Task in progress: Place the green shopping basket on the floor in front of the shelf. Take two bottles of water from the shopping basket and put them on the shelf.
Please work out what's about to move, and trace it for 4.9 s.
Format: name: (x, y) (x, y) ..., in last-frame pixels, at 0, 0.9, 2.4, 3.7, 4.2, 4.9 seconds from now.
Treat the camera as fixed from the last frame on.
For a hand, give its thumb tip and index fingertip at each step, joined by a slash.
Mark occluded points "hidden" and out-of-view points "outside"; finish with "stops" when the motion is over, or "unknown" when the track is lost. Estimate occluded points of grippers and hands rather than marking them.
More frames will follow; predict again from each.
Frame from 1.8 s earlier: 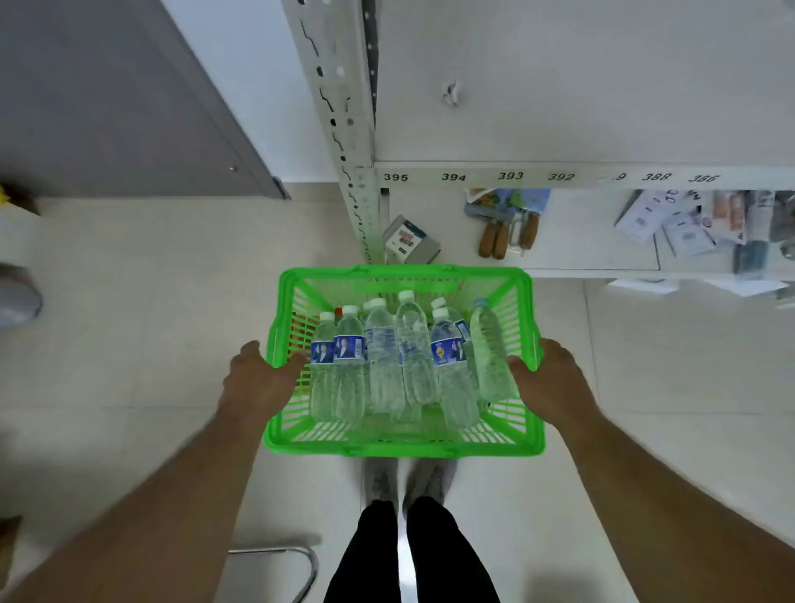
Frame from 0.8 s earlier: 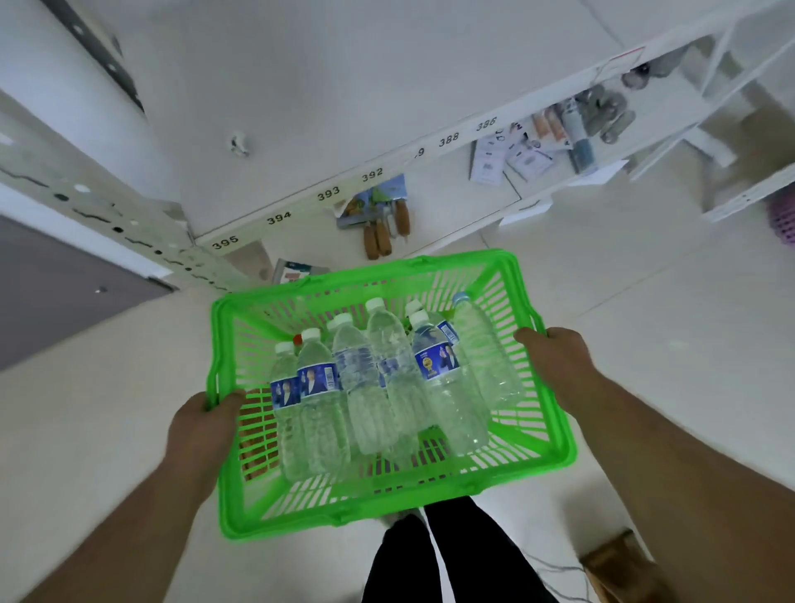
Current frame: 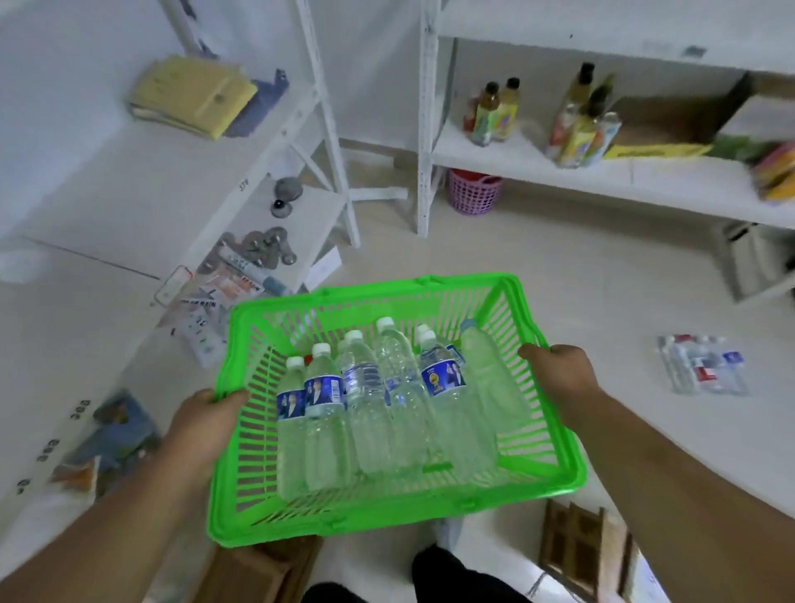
green shopping basket: (391, 408) (484, 227) (469, 245) stops
water bottle with blue label: (327, 416) (327, 416) (327, 416) (442, 247) (451, 190) outside
clear unlabelled bottle with white cap: (369, 403) (369, 403) (369, 403) (454, 253) (471, 193) outside
left hand: (253, 391)/(247, 406) (408, 195)/(402, 205) (426, 236)/(421, 238) (446, 259)/(434, 261) (453, 208)/(449, 207) (504, 31)/(500, 8)
right hand: (519, 350)/(531, 373) (576, 232)/(580, 241) (519, 250)/(521, 256) (448, 242)/(458, 248) (467, 183)/(475, 190) outside

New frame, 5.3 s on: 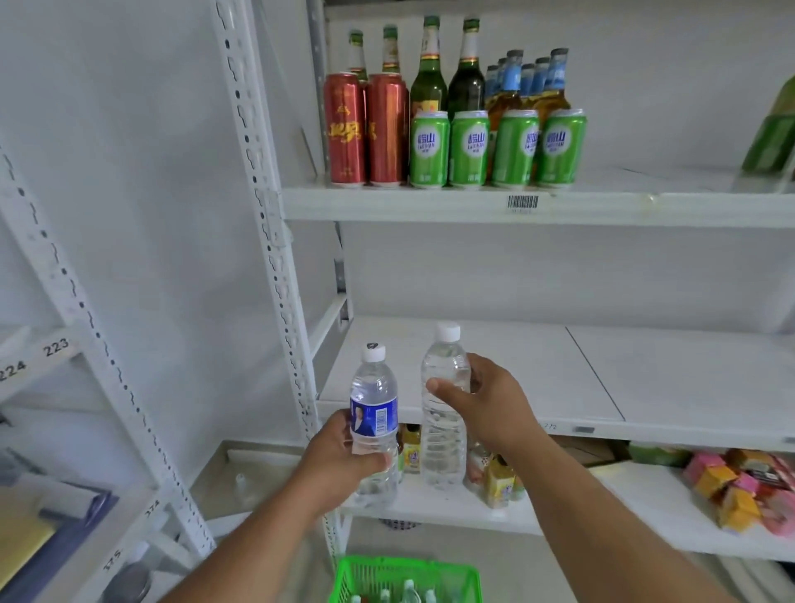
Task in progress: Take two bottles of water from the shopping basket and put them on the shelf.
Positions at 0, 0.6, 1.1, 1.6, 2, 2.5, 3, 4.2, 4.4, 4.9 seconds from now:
water bottle with blue label: (374, 426) (370, 350) (367, 310) (368, 299) stops
clear unlabelled bottle with white cap: (445, 405) (414, 331) (400, 304) (395, 296) stops
left hand: (391, 465)/(375, 422) (381, 370)/(370, 347) (377, 326)/(366, 311) (376, 314)/(368, 300) (377, 309)/(368, 296) (375, 313)/(368, 295) (370, 326)/(362, 309) (390, 524)/(378, 488) (389, 565)/(377, 533) (382, 588)/(367, 585)
right hand: (433, 380)/(441, 369) (405, 312)/(418, 303) (392, 294)/(398, 288) (387, 286)/(394, 281) (387, 286)/(396, 280) (387, 289)/(395, 283) (399, 314)/(414, 304) (413, 519)/(427, 489) (426, 552)/(444, 527) (426, 584)/(450, 583)

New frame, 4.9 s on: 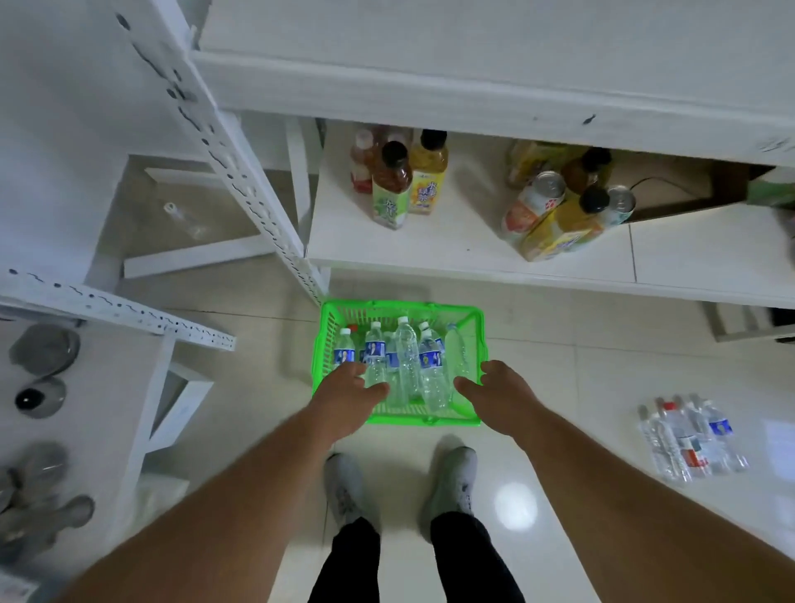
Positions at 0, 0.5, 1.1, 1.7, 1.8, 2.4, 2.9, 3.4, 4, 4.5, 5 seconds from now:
clear unlabelled bottle with white cap: (407, 358) (407, 358) (406, 357) (393, 356) (388, 350) (363, 329) (383, 96) outside outside outside outside
water bottle with blue label: (432, 370) (432, 370) (431, 373) (434, 355) (436, 347) (535, 316) hidden hidden outside outside outside
left hand: (389, 384)/(365, 369) (408, 368)/(388, 361) (419, 367)/(403, 370) (404, 375)/(389, 367) (398, 374)/(386, 360) (385, 420)/(364, 353) (480, 369)/(372, 119) outside outside outside outside
right hand: (453, 378)/(480, 365) (427, 358)/(436, 362) (416, 354)/(432, 357) (424, 339)/(434, 338) (428, 329)/(434, 329) (534, 262)/(562, 231) unknown

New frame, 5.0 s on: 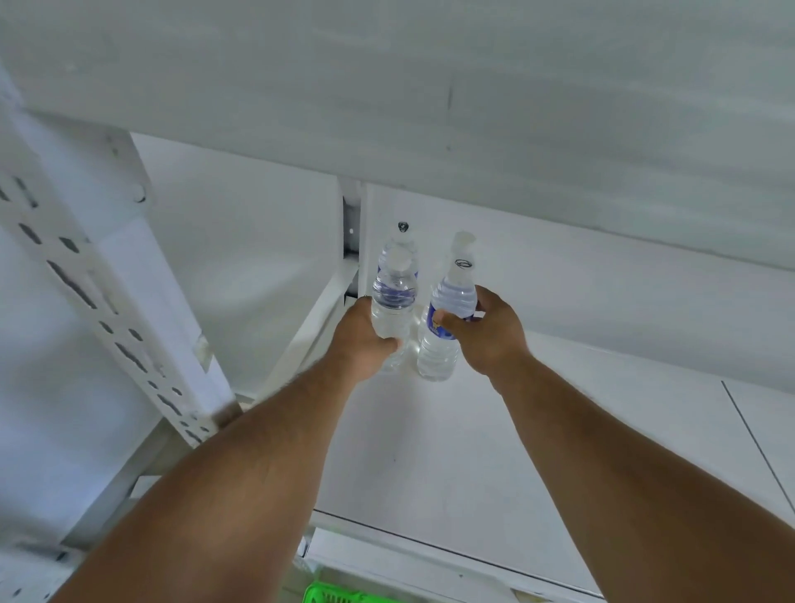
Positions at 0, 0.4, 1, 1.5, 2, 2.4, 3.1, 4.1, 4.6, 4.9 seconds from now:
clear unlabelled bottle with white cap: (394, 308) (392, 307) (395, 284) stops
left hand: (399, 341)/(386, 315) (400, 353)/(372, 309) (388, 534)/(386, 443) outside outside outside outside unknown
right hand: (438, 315)/(451, 299) (438, 328)/(465, 320) (419, 582)/(456, 501) outside outside outside outside unknown

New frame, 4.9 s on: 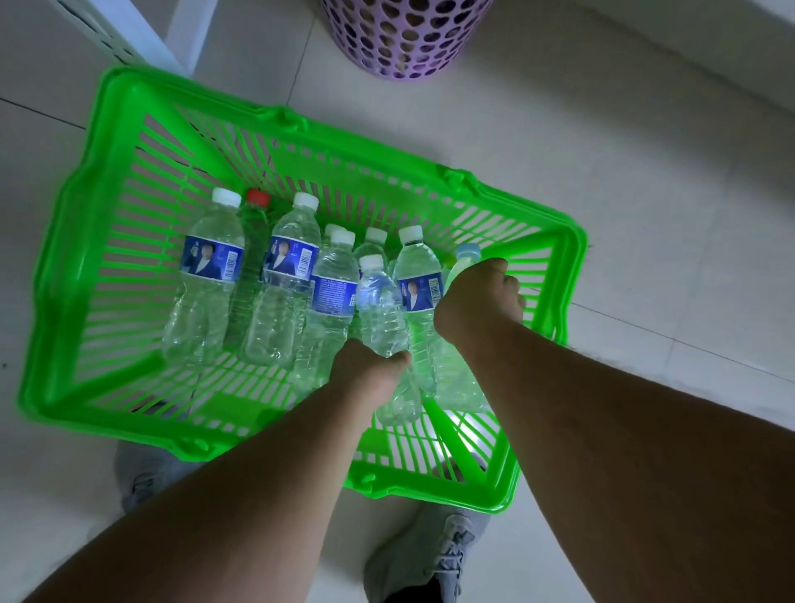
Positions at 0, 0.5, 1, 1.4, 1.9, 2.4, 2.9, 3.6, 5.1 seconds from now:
clear unlabelled bottle with white cap: (386, 338) (355, 345) hidden hidden hidden hidden hidden hidden hidden
left hand: (405, 346)/(359, 348) (384, 370)/(330, 382) unknown

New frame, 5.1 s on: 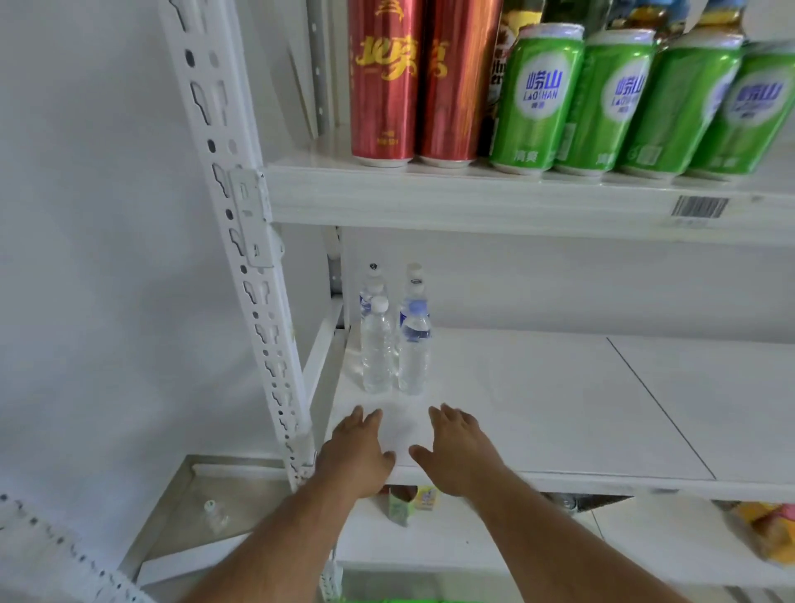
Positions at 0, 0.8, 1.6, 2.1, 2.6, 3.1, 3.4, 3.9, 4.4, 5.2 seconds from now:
left hand: (393, 447)/(375, 402) outside outside outside outside outside outside outside outside outside
right hand: (412, 442)/(435, 404) outside outside outside outside outside outside outside outside outside

